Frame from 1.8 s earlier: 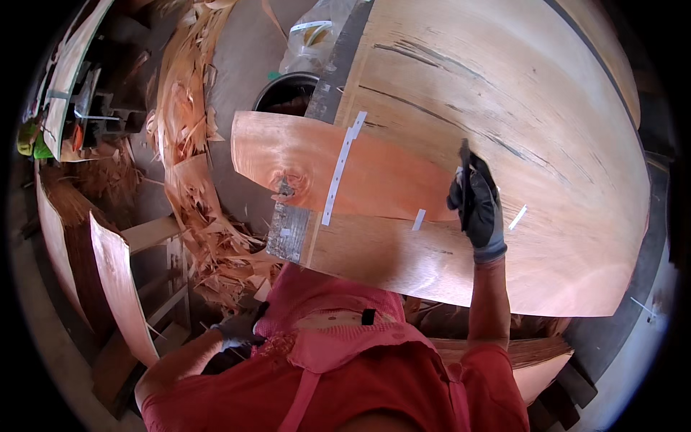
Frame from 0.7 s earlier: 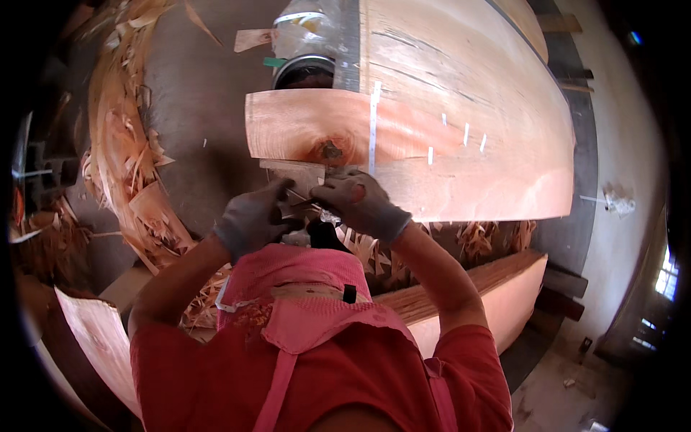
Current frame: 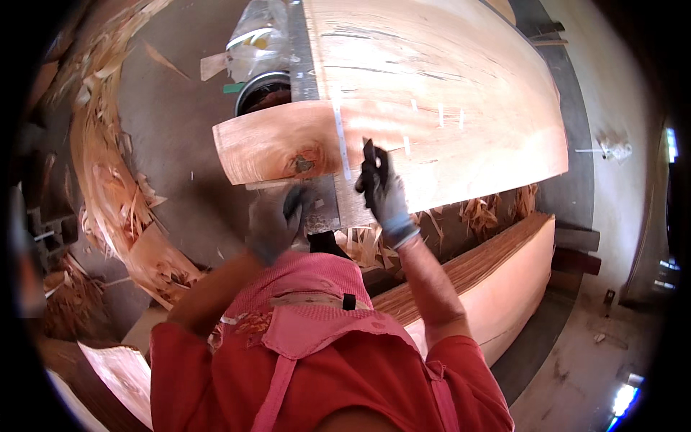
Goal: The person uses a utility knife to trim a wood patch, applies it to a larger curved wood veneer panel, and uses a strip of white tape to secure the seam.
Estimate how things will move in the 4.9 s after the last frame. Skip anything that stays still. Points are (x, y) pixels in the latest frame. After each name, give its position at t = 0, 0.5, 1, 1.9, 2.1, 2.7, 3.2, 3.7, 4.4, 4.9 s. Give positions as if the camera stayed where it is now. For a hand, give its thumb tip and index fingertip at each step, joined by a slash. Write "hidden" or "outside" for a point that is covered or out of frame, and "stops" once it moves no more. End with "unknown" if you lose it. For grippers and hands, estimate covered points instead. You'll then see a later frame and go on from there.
black utility knife: (369, 156) (333, 111) (327, 106) (384, 238) (376, 255) (370, 131) (367, 135) (364, 136) (430, 265) (423, 289)
reddish veneer piece with a knot: (272, 143) (272, 143) (272, 143) (272, 143) (272, 143) (255, 139) (199, 192) hidden hidden hidden
left hand: (304, 202)/(302, 185) (317, 134)/(310, 103) (321, 133)/(311, 103) (304, 149)/(301, 120) (275, 185)/(276, 132) (237, 144)/(245, 123) (194, 198)/(185, 175) (200, 205)/(197, 184) (429, 174)/(442, 150) (413, 160)/(429, 140)
right hand: (367, 165)/(365, 147) (338, 129)/(337, 103) (334, 125)/(326, 103) (385, 252)/(387, 231) (378, 267)/(377, 248) (379, 136)/(380, 121) (374, 139)/(377, 126) (371, 141)/(374, 129) (427, 269)/(432, 259) (422, 291)/(426, 283)

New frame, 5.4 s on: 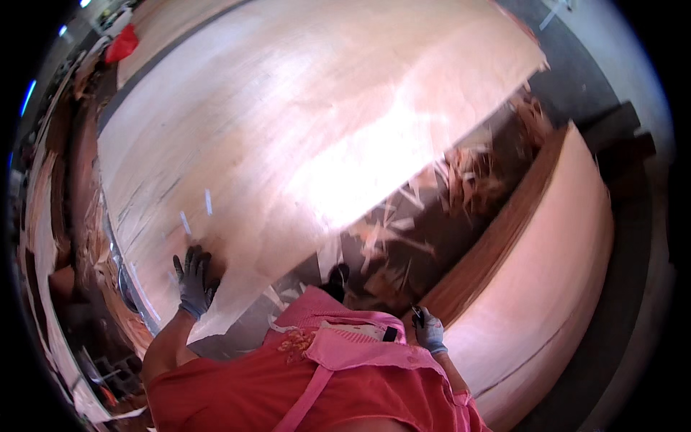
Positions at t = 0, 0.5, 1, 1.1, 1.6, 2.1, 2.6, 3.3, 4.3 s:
black utility knife: (418, 314) (485, 191) (460, 82) (459, 80) (449, 60) (478, 79) (431, 27) (394, 20) (374, 31)
left hand: (216, 283)/(204, 258) (298, 162)/(281, 134) (318, 76)/(299, 61) (310, 64)/(290, 51) (302, 64)/(287, 53) (312, 74)/(300, 59) (340, 72)/(319, 52) (310, 125)/(283, 112) (411, 76)/(391, 58)
right hand: (415, 317)/(418, 309) (484, 192)/(485, 176) (462, 83)/(458, 68) (462, 82)/(456, 67) (448, 60)/(444, 51) (481, 79)/(472, 69) (430, 29)/(421, 19) (397, 23)/(388, 14) (380, 27)/(374, 26)

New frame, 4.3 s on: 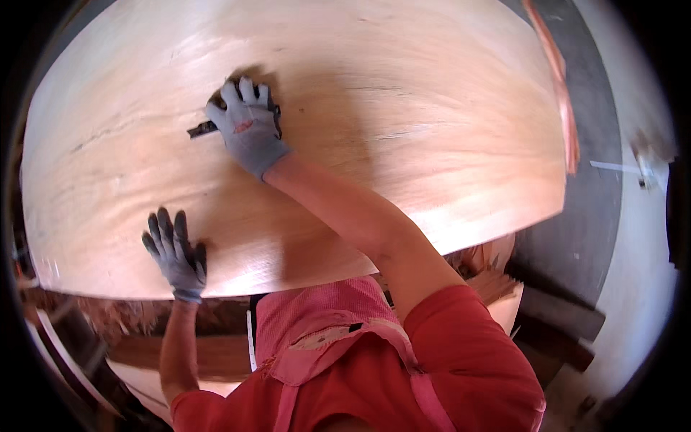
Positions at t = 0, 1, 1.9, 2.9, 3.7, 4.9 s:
black utility knife: (204, 129) (185, 168) hidden hidden (188, 183) (203, 206)
long pale veneer strip: hidden (315, 246) (290, 211) (302, 213) (232, 345) (126, 390)
left hand: (201, 239)/(178, 211) (292, 302)/(285, 299) (310, 221)/(311, 218) (323, 233)/(328, 228) (244, 371)/(237, 358) outside/(123, 425)
right hand: (225, 117)/(221, 109) (185, 165)/(167, 169) (190, 134)/(182, 99) (187, 112)/(174, 81) (189, 174)/(163, 181) (206, 195)/(185, 195)

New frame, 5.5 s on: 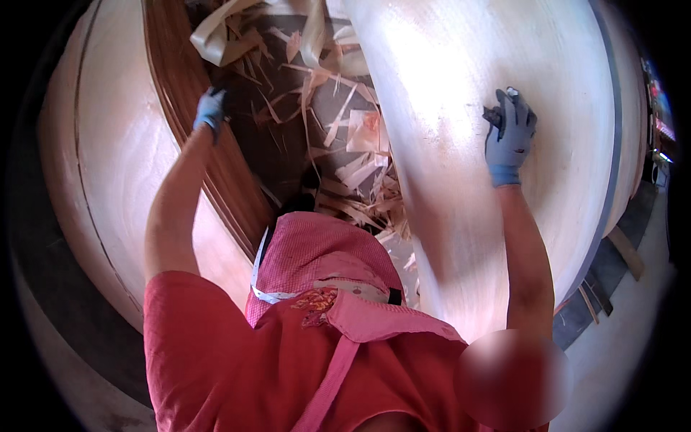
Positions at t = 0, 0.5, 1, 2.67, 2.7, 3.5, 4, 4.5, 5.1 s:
black utility knife: (492, 116) (520, 126) hidden (469, 271) (475, 275) (499, 294) (536, 257) (537, 249) (536, 251)
tapered pinkish veneer patch: hidden hidden hidden (449, 239) (457, 241) (481, 273) (512, 238) (522, 247) (522, 245)
left hand: (224, 88)/(227, 86) (335, 190)/(331, 189) (376, 184)/(370, 180) (427, 292)/(434, 281) (431, 293)/(437, 284) (474, 273)/(472, 269) (501, 252)/(512, 237) (528, 225)/(546, 216) (520, 221)/(539, 212)
right hand: (497, 111)/(499, 92) (510, 118)/(529, 95) (551, 128)/(565, 115) (460, 290)/(459, 265) (465, 294)/(463, 269) (490, 304)/(489, 297) (524, 260)/(524, 257) stops

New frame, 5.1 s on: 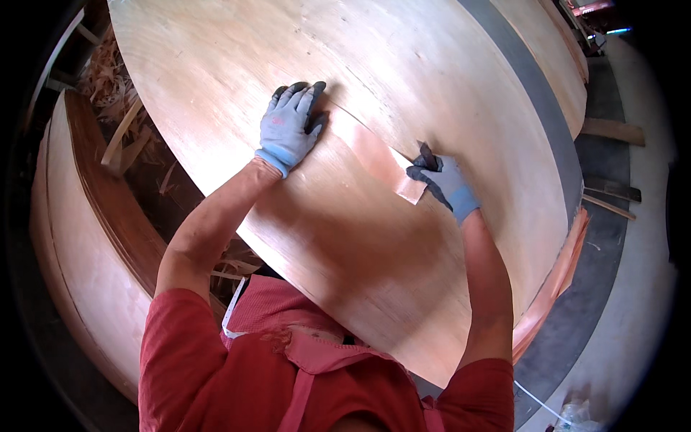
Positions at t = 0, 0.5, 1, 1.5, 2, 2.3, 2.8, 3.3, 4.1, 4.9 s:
black utility knife: (426, 154) (390, 143) (340, 113) (365, 153) (425, 184) (341, 112) (365, 133) (416, 201) (462, 190) (462, 190)
tapered pinkish veneer patch: (365, 146) (371, 156) (371, 156) (371, 156) (371, 156) (371, 156) (371, 156) (371, 156) (357, 125) hidden
left hand: (323, 114)/(323, 81) (325, 115)/(322, 72) (323, 116)/(321, 73) (340, 121)/(323, 73) (348, 125)/(317, 71) (347, 129)/(320, 73) (343, 127)/(323, 92) (345, 126)/(326, 91) (319, 109)/(328, 73) (142, 188)/(135, 176)
right hand: (410, 171)/(415, 171) (401, 163)/(396, 147) (354, 133)/(344, 110) (382, 175)/(369, 152) (439, 195)/(419, 173) (370, 126)/(344, 108) (399, 145)/(369, 130) (428, 223)/(418, 195) (370, 160)/(376, 151) (369, 144)/(363, 139)

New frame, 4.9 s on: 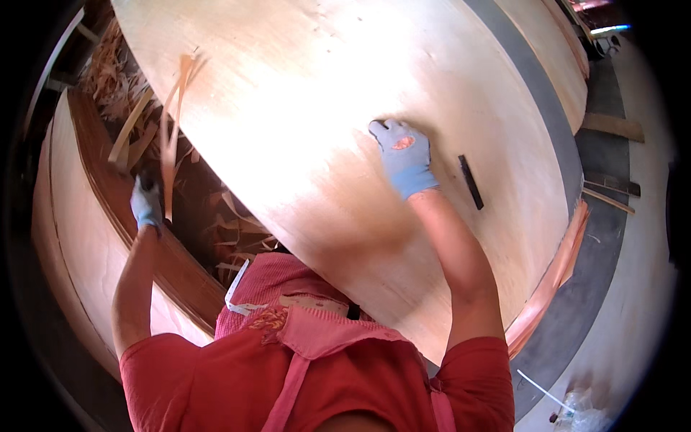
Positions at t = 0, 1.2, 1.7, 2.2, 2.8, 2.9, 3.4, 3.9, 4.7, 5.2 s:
strip of white tape: hidden (237, 288) (220, 258) (224, 265) (270, 229) (269, 235) (314, 182) (310, 225) (317, 151) (306, 154)
left hand: (152, 183)/(144, 171) (241, 264)/(249, 267) (206, 221)/(222, 220) (219, 218)/(231, 216) (299, 164)/(301, 169) (305, 162)/(307, 168) (314, 190)/(318, 170) (323, 194)/(334, 203) (349, 118)/(354, 124) (343, 118)/(346, 128)
right hand: (385, 138)/(378, 133) (385, 134)/(380, 122) (388, 135)/(382, 119) (387, 136)/(380, 117) (383, 137)/(379, 112) (384, 133)/(385, 104) (328, 169)/(343, 123) (347, 172)/(347, 123) (371, 131)/(376, 106) (365, 140)/(351, 119)

